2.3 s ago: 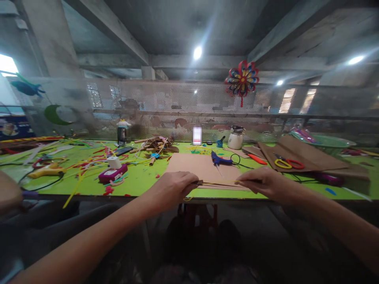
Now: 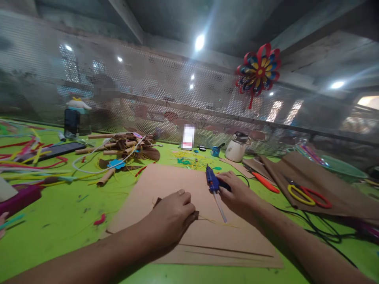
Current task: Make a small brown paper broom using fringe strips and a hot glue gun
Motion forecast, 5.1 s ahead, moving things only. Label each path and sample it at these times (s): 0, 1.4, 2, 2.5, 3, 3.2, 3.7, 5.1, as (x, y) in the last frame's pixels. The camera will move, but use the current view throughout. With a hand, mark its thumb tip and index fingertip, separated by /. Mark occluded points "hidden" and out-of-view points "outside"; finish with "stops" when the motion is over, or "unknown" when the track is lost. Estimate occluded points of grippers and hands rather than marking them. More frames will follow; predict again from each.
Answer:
brown paper tube: (185, 211) (194, 210) (191, 211) (193, 205) (191, 204) (191, 204) (190, 206) (192, 200)
thin yellow string: (208, 220) (202, 212) hidden hidden (205, 211) (205, 211) (205, 214) hidden
left hand: (197, 213)/(191, 220) (197, 210)/(191, 213) (194, 212)/(189, 216) (192, 207)/(185, 213) (192, 207)/(188, 212) (192, 207)/(188, 212) (191, 208)/(188, 214) (194, 200)/(197, 208)
right hand: (222, 188)/(214, 179) (208, 213)/(206, 213) (195, 212)/(196, 216) (202, 209)/(199, 214) (224, 163)/(226, 172) (228, 161)/(230, 169) (224, 161)/(224, 170) (179, 250)/(174, 253)

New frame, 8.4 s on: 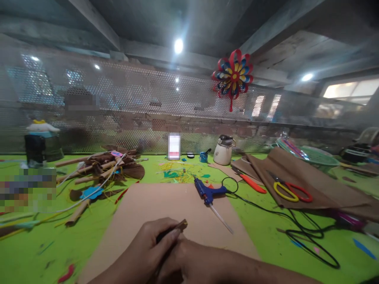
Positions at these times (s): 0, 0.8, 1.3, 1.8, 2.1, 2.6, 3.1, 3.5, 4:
thin yellow string: hidden hidden hidden (185, 236) outside outside outside outside (189, 241)
left hand: (180, 233)/(182, 243) (180, 233)/(182, 243) (177, 228)/(180, 237) (173, 232)/(174, 240) (173, 230)/(176, 232) (173, 230)/(175, 231) (174, 230)/(176, 233) (174, 233)/(176, 233) (173, 229)/(173, 237)
right hand: outside outside outside (201, 200)/(205, 220) (182, 232)/(174, 221) (187, 215)/(185, 215) (187, 220)/(183, 209) (181, 229)/(180, 235) (198, 196)/(196, 196)

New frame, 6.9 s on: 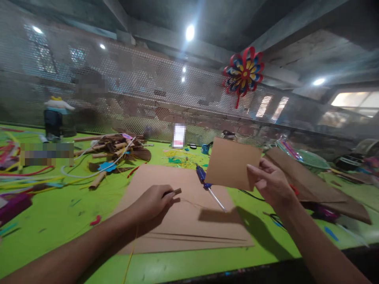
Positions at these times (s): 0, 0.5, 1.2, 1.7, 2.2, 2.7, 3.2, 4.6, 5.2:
brown paper tube: (174, 192) (165, 176) (174, 183) (179, 183) (181, 197) (170, 215) hidden (172, 234) (177, 233)
thin yellow string: (189, 202) (129, 245) (129, 260) (135, 256) (129, 266) (193, 218) hidden (193, 228) (190, 230)
small tan paper sheet: (233, 164) (184, 249) (165, 243) (172, 226) (183, 224) stops
left hand: (175, 194)/(173, 203) (165, 179)/(163, 187) (174, 186)/(174, 193) (177, 188)/(179, 195) (180, 200)/(184, 201) (171, 217)/(171, 219) unknown
right hand: (249, 167)/(248, 159) (203, 218)/(210, 218) (187, 238)/(179, 250) (188, 220)/(178, 220) (191, 203)/(184, 184) (215, 219)/(216, 227) (214, 220)/(214, 217) (212, 241)/(211, 251) (204, 247)/(197, 246)

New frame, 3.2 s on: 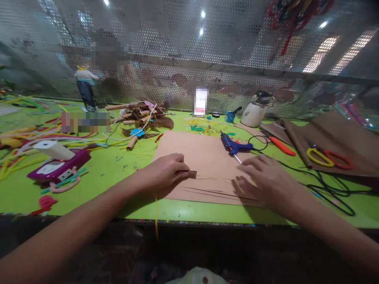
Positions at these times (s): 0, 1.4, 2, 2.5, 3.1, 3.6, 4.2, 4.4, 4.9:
thin yellow string: hidden (217, 184) (213, 186) (209, 186) (208, 186) (207, 187) (217, 184) (218, 184) (222, 187)
blue hot glue gun: (233, 145) (233, 145) (233, 145) (233, 145) (233, 145) (233, 145) (231, 146) (230, 146) (241, 139)
right hand: (239, 180)/(238, 178) (236, 196)/(234, 203) (227, 199)/(220, 198) (215, 193)/(215, 200) (213, 191)/(214, 198) (213, 196)/(212, 202) (242, 151)/(236, 146) (240, 151)/(235, 143) (244, 149)/(240, 142)

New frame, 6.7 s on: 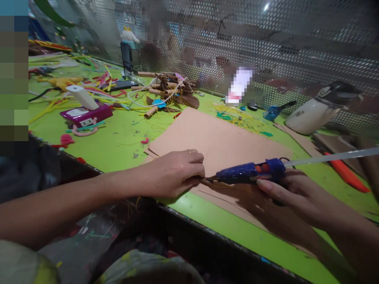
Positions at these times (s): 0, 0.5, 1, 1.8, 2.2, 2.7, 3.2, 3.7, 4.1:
thin yellow string: hidden hidden hidden hidden hidden (137, 202) (138, 203) (138, 203) (231, 185)
blue hot glue gun: (253, 172) (256, 173) (257, 174) (252, 172) (257, 173) (259, 171) (253, 174) (254, 175) (278, 167)
right hand: (258, 186)/(265, 201) (262, 188)/(273, 204) (262, 187)/(270, 201) (258, 184)/(261, 198) (263, 186)/(261, 197) (265, 186)/(257, 192) (261, 188)/(250, 191) (263, 190)/(253, 193) (282, 184)/(277, 193)

